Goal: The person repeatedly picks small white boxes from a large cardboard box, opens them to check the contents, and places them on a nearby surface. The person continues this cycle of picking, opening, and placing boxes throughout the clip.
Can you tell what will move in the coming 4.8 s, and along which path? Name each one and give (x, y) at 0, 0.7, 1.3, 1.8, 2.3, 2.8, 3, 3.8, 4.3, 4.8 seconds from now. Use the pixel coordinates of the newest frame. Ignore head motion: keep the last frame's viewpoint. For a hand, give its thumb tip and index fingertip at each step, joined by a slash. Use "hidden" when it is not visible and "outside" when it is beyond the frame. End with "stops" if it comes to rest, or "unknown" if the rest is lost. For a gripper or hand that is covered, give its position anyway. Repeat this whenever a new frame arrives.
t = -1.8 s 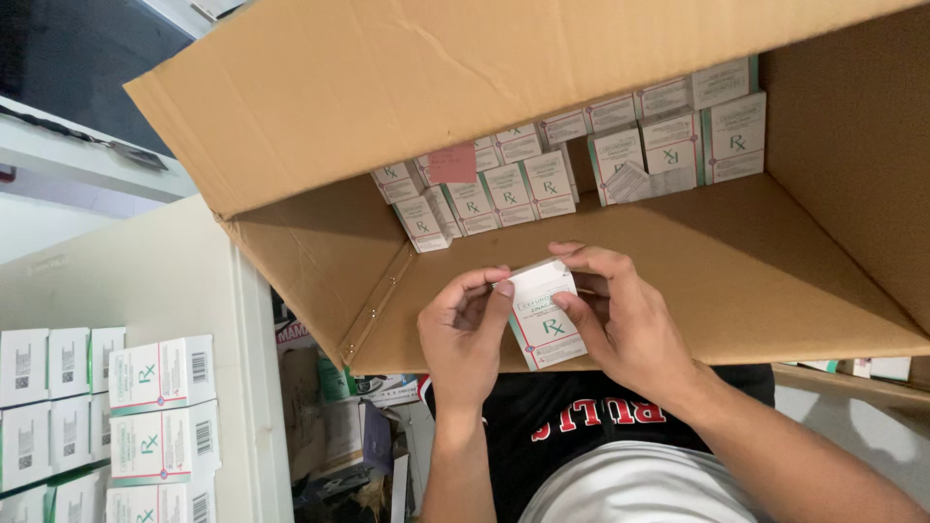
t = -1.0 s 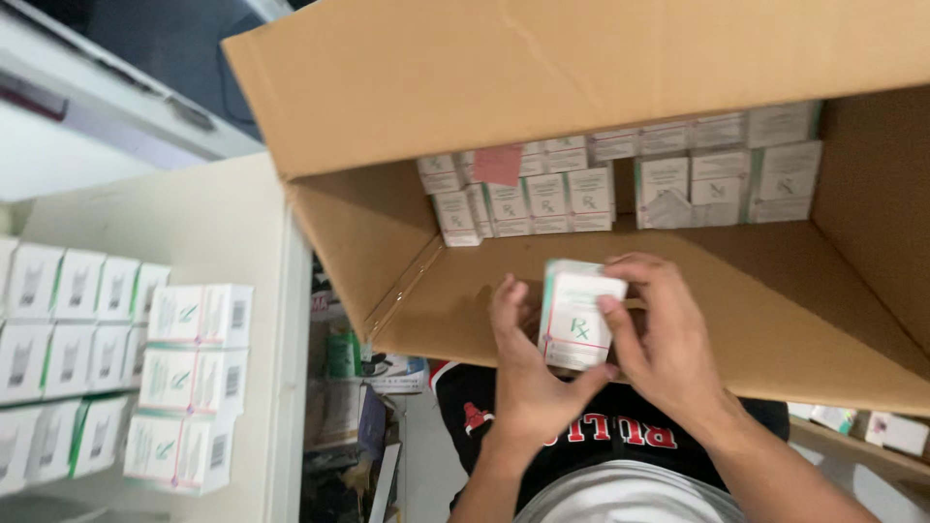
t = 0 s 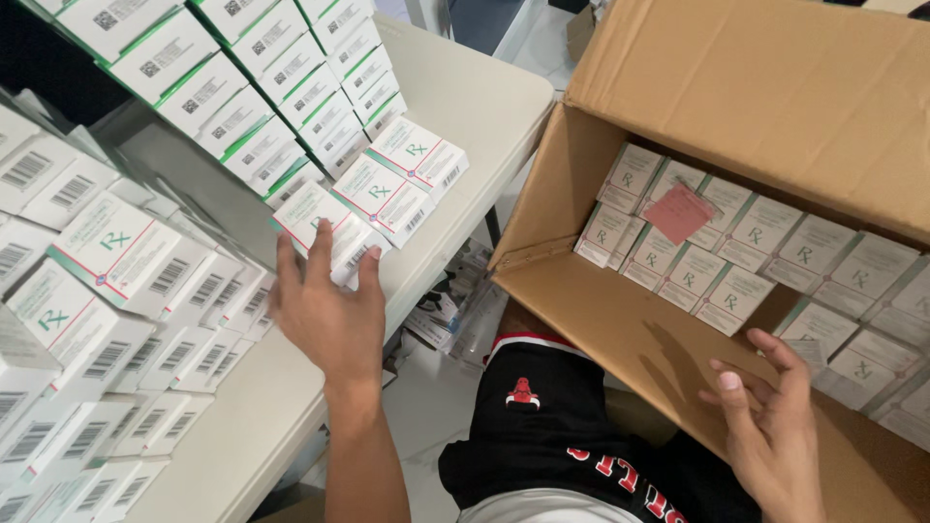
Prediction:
small white Rx medicine box: (323, 228) (476, 258) stops
small white Rx medicine box: (812, 338) (812, 338) (822, 317) (737, 367) (743, 373) (726, 373) (735, 365) (721, 372) (720, 369) (732, 383)
left hand: (377, 258)/(324, 223) (778, 321)/(789, 317) (792, 320)/(817, 294) (733, 378)/(743, 339) (726, 399)/(700, 300) (687, 358)/(693, 319) (701, 356)/(698, 310) (729, 412)/(743, 331) (724, 398)/(742, 328) (736, 414)/(744, 337)
right hand: (729, 370)/(761, 338) (722, 447)/(729, 387) (741, 441)/(741, 406) (775, 406)/(816, 355) (813, 394)/(841, 361) (776, 413)/(832, 356) (781, 403)/(825, 372) (786, 406)/(801, 352) (790, 400)/(804, 353) (828, 415)/(836, 369)

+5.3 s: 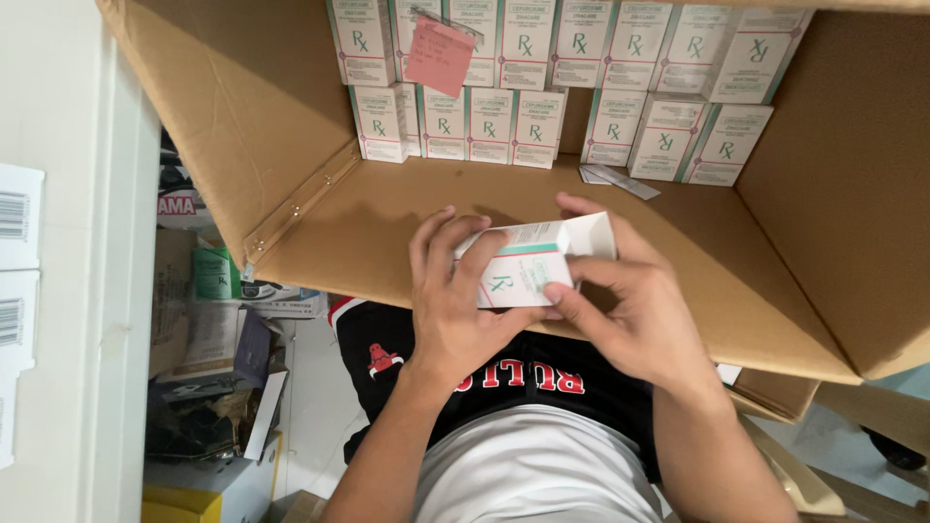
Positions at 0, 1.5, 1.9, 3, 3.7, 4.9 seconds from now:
small white Rx medicine box: (520, 266) (529, 247) (540, 246) (522, 244) stops
left hand: (541, 302)/(500, 231) (562, 285)/(596, 232) (557, 286)/(561, 248) (549, 281)/(541, 263) (549, 278)/(543, 252) (547, 273)/(530, 245)
right hand: (549, 291)/(547, 273) (599, 246)/(596, 251) (593, 251)/(593, 251) (573, 263)/(582, 255) (577, 256)/(579, 245) (573, 262)/(582, 243)

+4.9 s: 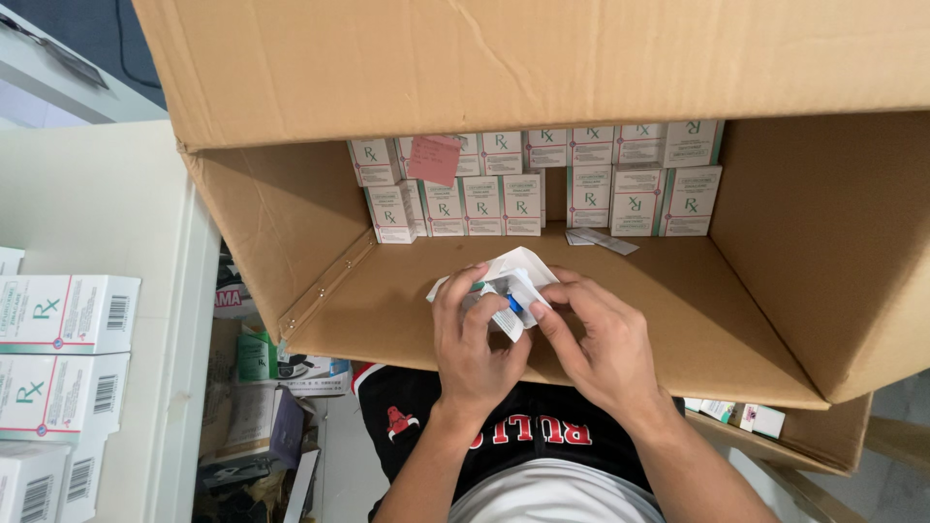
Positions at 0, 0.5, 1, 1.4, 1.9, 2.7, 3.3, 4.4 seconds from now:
small white Rx medicine box: (497, 292) (497, 294) (499, 290) (509, 289) (504, 293) (507, 307) (508, 307) outside
left hand: (523, 321)/(501, 297) (524, 320)/(497, 298) (524, 321)/(491, 292) (524, 325)/(506, 281) (524, 318)/(490, 267) (536, 321)/(484, 277) (533, 332)/(495, 275) (101, 334)/outside
right hand: (538, 309)/(545, 293) (543, 303)/(551, 292) (543, 304)/(551, 293) (549, 299)/(553, 287) (532, 311)/(534, 283) (529, 322)/(535, 293) (533, 330)/(530, 301) (494, 379)/(488, 308)

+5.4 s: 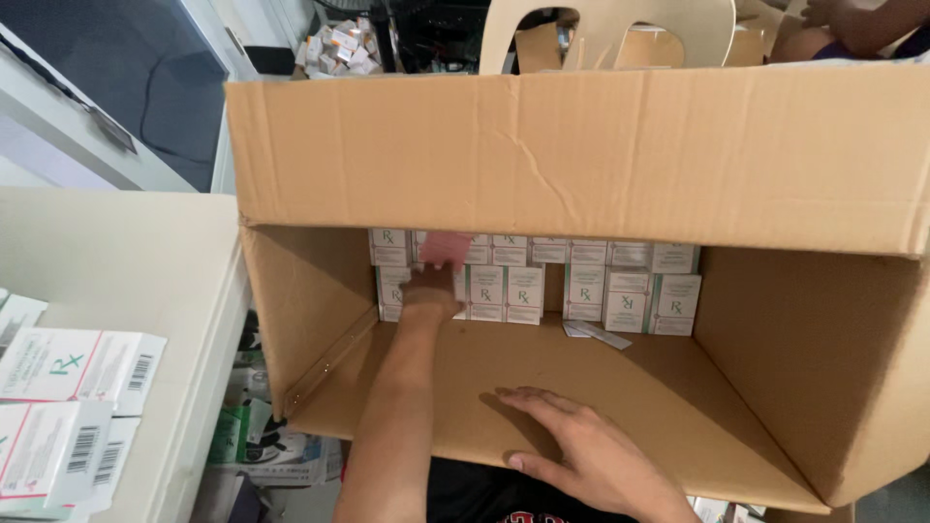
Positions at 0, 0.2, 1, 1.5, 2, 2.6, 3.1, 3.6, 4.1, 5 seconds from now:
small white Rx medicine box: (392, 292) (392, 292) (400, 289) (410, 293) (486, 300) (541, 378) (544, 402) (550, 398) stops
left hand: (467, 308)/(447, 263) (459, 332)/(441, 308) (401, 281)/(371, 256) (426, 280)/(367, 272) (495, 336)/(460, 271) (540, 403)/(510, 339) (549, 414)/(522, 362) (547, 426)/(548, 369) (553, 421)/(528, 369) (554, 428)/(516, 377)
right hand: (512, 461)/(506, 394) (511, 456)/(504, 395) (510, 458)/(500, 393) (506, 458)/(496, 399) (522, 425)/(549, 339) (557, 398)/(566, 348) (568, 406)/(557, 383) (580, 421)/(587, 383) (616, 399)/(602, 381) (563, 424)/(568, 414)

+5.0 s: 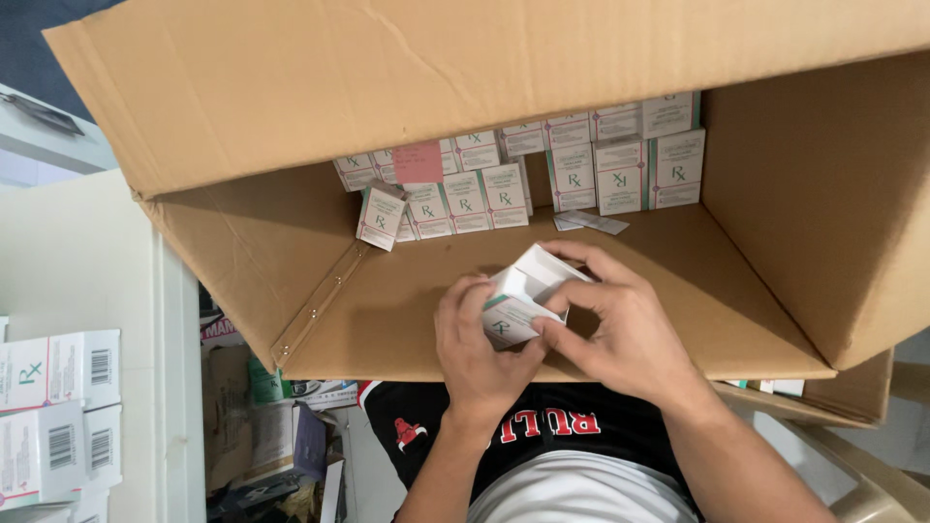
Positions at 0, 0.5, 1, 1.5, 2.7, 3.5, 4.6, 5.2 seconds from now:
small white Rx medicine box: (523, 299) (522, 297) (514, 300) (519, 304) (536, 325) stops
left hand: (544, 328)/(489, 283) (543, 322)/(481, 272) (547, 323)/(475, 274) (553, 333)/(477, 274) (543, 340)/(488, 296) (547, 341)/(487, 288) (505, 313)/(504, 300) (502, 314)/(502, 287)
right hand: (543, 324)/(549, 313) (561, 285)/(564, 285) (545, 306)/(558, 293) (546, 316)/(541, 296) (556, 302)/(561, 277) (554, 306)/(559, 286) (543, 309)/(548, 275) (542, 307)/(542, 281)

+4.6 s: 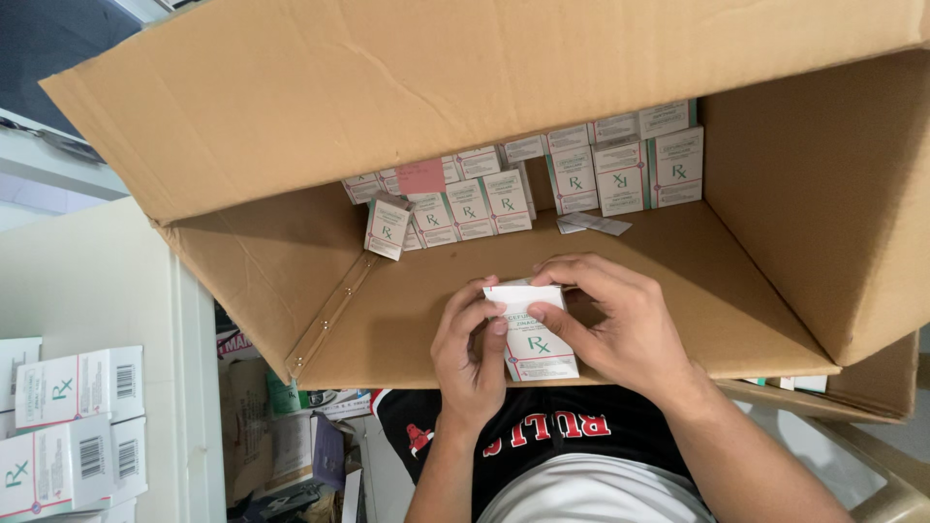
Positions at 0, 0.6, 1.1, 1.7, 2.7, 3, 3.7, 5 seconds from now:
small white Rx medicine box: (532, 331) (531, 330) (499, 312) (433, 290) outside (17, 371) (40, 344) (45, 392)
small white Rx medicine box: (387, 228) (387, 228) (387, 228) (387, 228) (387, 228) (387, 228) (387, 228) (495, 297)
left hand: (502, 318)/(500, 305) (498, 319)/(497, 293) (461, 297)/(457, 273) (492, 317)/(459, 290) (77, 335)/(1, 354) (108, 345)/outside (129, 337)/outside (514, 329)/(473, 253)
right hand: (537, 313)/(541, 280) (536, 312)/(535, 285) (523, 377)/(505, 259) (517, 351)/(500, 270) (497, 394)/(463, 305) (497, 392)/(463, 305) (498, 384)/(462, 306) (528, 332)/(523, 271)

